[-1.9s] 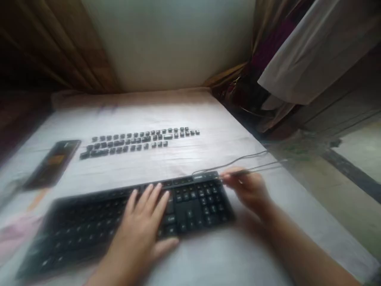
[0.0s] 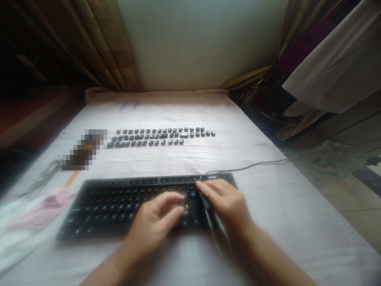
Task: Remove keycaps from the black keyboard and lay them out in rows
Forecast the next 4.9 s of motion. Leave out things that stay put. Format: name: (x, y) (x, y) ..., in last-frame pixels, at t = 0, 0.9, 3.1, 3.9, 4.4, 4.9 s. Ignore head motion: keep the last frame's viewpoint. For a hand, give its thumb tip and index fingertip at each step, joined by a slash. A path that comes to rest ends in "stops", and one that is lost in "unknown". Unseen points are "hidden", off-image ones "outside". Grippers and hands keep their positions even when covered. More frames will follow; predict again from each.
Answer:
wire keycap puller with black handle: (205, 202) (201, 190) (201, 190) (201, 190) (202, 187) (201, 190)
small black keycap: (183, 204) (184, 200) (218, 133) stops
right hand: (207, 187)/(197, 183) (190, 210)/(184, 201) (218, 136)/(216, 132) (211, 187)/(200, 185) (204, 188)/(205, 193) (213, 183)/(207, 186)

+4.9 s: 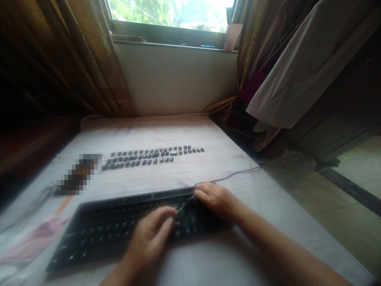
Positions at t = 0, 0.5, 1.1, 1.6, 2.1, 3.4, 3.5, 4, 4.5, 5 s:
wire keycap puller with black handle: (190, 201) (235, 177) (231, 184) (226, 185) (223, 185) (230, 181) (227, 184) (226, 185) stops
left hand: (169, 221)/(174, 214) (168, 220)/(168, 202) (168, 219)/(170, 203) (168, 219)/(170, 203) (170, 223)/(174, 205) (183, 232)/(188, 211) stops
right hand: (199, 193)/(195, 197) (220, 182)/(224, 182) (223, 187)/(222, 187) (220, 189)/(215, 192) (219, 188)/(215, 193) (232, 188)/(225, 183) (231, 190)/(224, 183) (220, 195)/(211, 190) (220, 189)/(218, 191) (222, 167)/(218, 164)

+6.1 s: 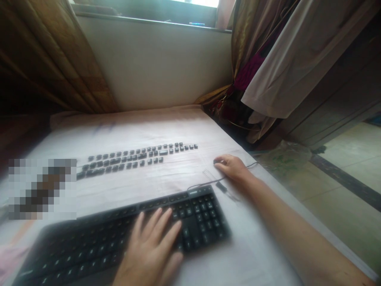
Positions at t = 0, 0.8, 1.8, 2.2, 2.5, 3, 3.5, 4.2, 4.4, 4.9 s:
wire keycap puller with black handle: (221, 188) (221, 188) (221, 185) (234, 177) (238, 182) (201, 195) (180, 209) (171, 219) (172, 216) (174, 225)
left hand: (172, 247)/(179, 223) (170, 248)/(178, 224) (171, 250)/(178, 228) (161, 266)/(172, 245) (155, 278)/(170, 257) (149, 280)/(162, 256) (151, 277)/(163, 253) (152, 274)/(164, 251) (152, 273)/(164, 252) (149, 272)/(166, 254)
right hand: (216, 164)/(213, 162) (201, 148)/(198, 145) (225, 193)/(222, 189) (225, 182)/(227, 186) (228, 185)/(224, 182) (191, 207)/(192, 198) (172, 218)/(168, 218) (163, 223)/(159, 229) (164, 223)/(160, 229) (168, 227)/(159, 232)

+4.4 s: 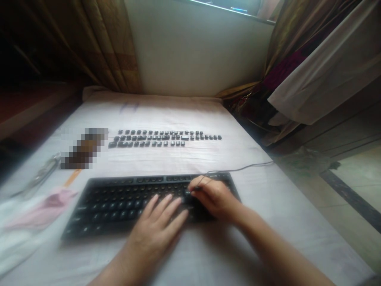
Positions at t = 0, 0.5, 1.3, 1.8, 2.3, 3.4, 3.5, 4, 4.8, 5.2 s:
wire keycap puller with black handle: (199, 188) (201, 193) (209, 192) (191, 228) (189, 226) (180, 242) (181, 241) (182, 202) (180, 201) (179, 200)
large black Enter keycap: hidden hidden hidden hidden (171, 211) (162, 207) (156, 200) (159, 202) (156, 204) (183, 159)
left hand: (178, 227)/(188, 214) (175, 226)/(190, 216) (174, 225)/(184, 213) (170, 222)/(173, 203) (167, 219)/(169, 203) (158, 210)/(159, 206) (152, 205)/(153, 201) (152, 206)/(152, 204) (154, 205)/(154, 207) (149, 206)/(151, 199)
right hand: (194, 191)/(190, 194) (198, 194)/(191, 195) (205, 193)/(198, 194) (189, 230)/(179, 230) (185, 227)/(177, 228) (177, 250)/(170, 255) (178, 242)/(172, 244) (184, 204)/(176, 197) (162, 218)/(161, 200) (179, 174)/(179, 164)

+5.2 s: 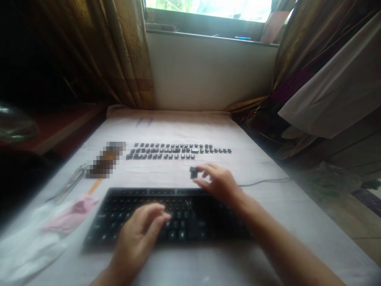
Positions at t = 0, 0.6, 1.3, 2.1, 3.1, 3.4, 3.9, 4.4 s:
wire keycap puller with black handle: (190, 214) (190, 214) (190, 214) (193, 210) (232, 191) (226, 193) stops
large black Enter keycap: (194, 172) (200, 157) stops
left hand: (162, 217)/(164, 211) (159, 220)/(165, 213) (160, 220)/(167, 215) (163, 221)/(169, 217) (208, 247)/(210, 228) (203, 240)/(209, 227) (208, 243)/(211, 219) (203, 236)/(202, 217)
right hand: (190, 187)/(190, 177) (200, 160)/(199, 156) (204, 168)/(199, 166) (194, 206)/(198, 211) (222, 196)/(223, 196) (215, 198)/(217, 200) stops

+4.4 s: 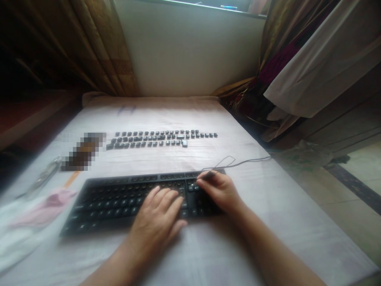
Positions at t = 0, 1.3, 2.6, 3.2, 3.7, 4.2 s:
wire keycap puller with black handle: (208, 176) (199, 182) (196, 194) (190, 199) (182, 195) (176, 190)
small black keycap: hidden hidden (179, 197) (174, 198) (171, 195) (169, 196)
left hand: (183, 216)/(183, 199) (186, 219)/(191, 204) (179, 207)/(177, 195) (171, 202)/(172, 197) (167, 201)/(168, 192) (164, 201)/(172, 192)
right hand: (198, 181)/(198, 181) (190, 184)/(191, 187) (187, 195)/(184, 199) (185, 191)/(177, 186) (181, 192)/(176, 190) (172, 200)/(167, 193)

